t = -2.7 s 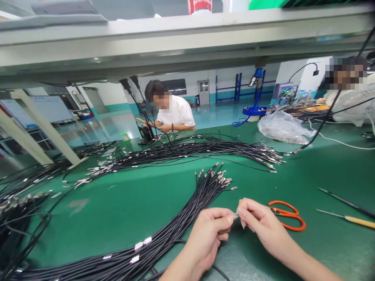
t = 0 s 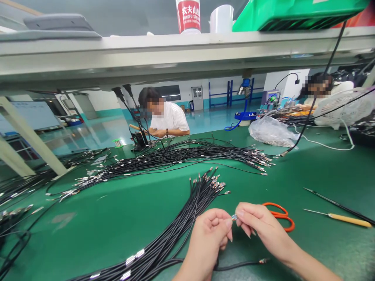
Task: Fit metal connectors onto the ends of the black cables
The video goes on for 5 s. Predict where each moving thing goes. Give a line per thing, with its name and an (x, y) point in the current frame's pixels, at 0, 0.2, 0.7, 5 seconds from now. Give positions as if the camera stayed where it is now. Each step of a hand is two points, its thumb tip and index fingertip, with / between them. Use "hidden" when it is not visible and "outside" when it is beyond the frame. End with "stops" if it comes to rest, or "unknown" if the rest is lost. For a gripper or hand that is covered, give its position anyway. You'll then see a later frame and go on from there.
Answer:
black cable with metal connector: (231, 219) (231, 220) (231, 211) hidden
left hand: (234, 220)/(231, 222) (233, 220)/(231, 223) (227, 220)/(232, 239) (82, 173)/(83, 170)
right hand: (236, 211)/(244, 230) (236, 212)/(244, 231) (243, 197)/(236, 204) (210, 150)/(208, 145)

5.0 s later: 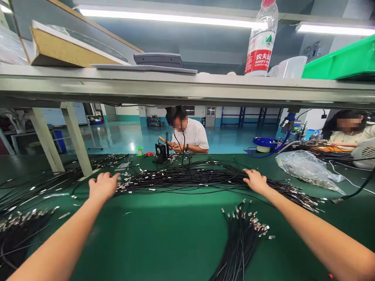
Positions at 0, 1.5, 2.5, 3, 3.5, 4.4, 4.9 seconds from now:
black cable with metal connector: hidden hidden (309, 267) (309, 274) (314, 280) outside outside
left hand: (121, 180)/(121, 176) outside/(218, 255) outside/(311, 270) (314, 278)/(312, 278) outside outside outside

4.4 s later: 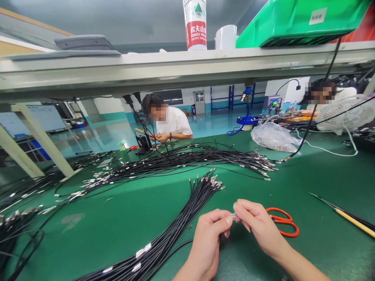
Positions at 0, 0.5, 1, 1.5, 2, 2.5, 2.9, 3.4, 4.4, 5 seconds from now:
black cable with metal connector: hidden hidden hidden hidden hidden hidden hidden hidden (190, 201) (230, 214)
left hand: (233, 219)/(236, 224) (236, 219)/(236, 220) (233, 222)/(234, 225) (234, 220)/(236, 225) (233, 218)/(235, 225) (237, 221)/(238, 224) (235, 219)/(237, 225) (233, 234)/(237, 250) (187, 205)/(189, 207) (223, 226)/(229, 223)
right hand: (234, 205)/(242, 224) (233, 205)/(245, 222) (232, 206)/(242, 224) (232, 206)/(244, 223) (232, 208)/(246, 224) (234, 204)/(244, 222) (234, 205)/(243, 223) (243, 193)/(253, 207) (221, 240)/(223, 247) (240, 187)/(237, 192)

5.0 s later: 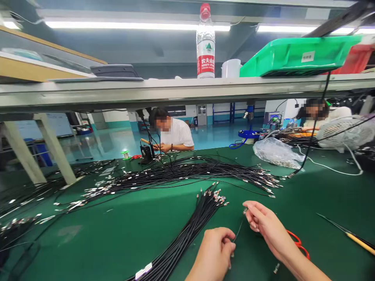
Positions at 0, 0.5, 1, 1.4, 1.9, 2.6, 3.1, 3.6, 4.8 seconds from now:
left hand: (231, 246)/(237, 243) (245, 232)/(241, 228) (240, 230)/(238, 230) (237, 227)/(239, 239) (237, 226)/(240, 233) (239, 232)/(240, 243) (239, 230)/(241, 239) (242, 234)/(241, 235) unknown
right hand: (247, 203)/(244, 208) (244, 213)/(243, 222) (243, 219)/(242, 226) (242, 220)/(251, 239) (242, 221)/(251, 239) (240, 222)/(249, 239) (242, 221)/(248, 238) (242, 221)/(248, 236) unknown

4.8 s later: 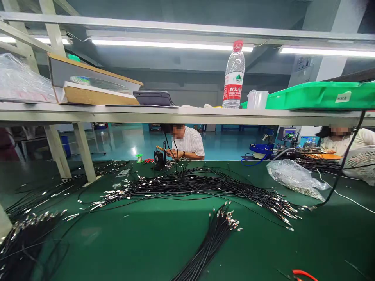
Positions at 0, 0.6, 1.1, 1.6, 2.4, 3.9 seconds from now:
black cable with metal connector: hidden (206, 211) (266, 244) (274, 250) stops

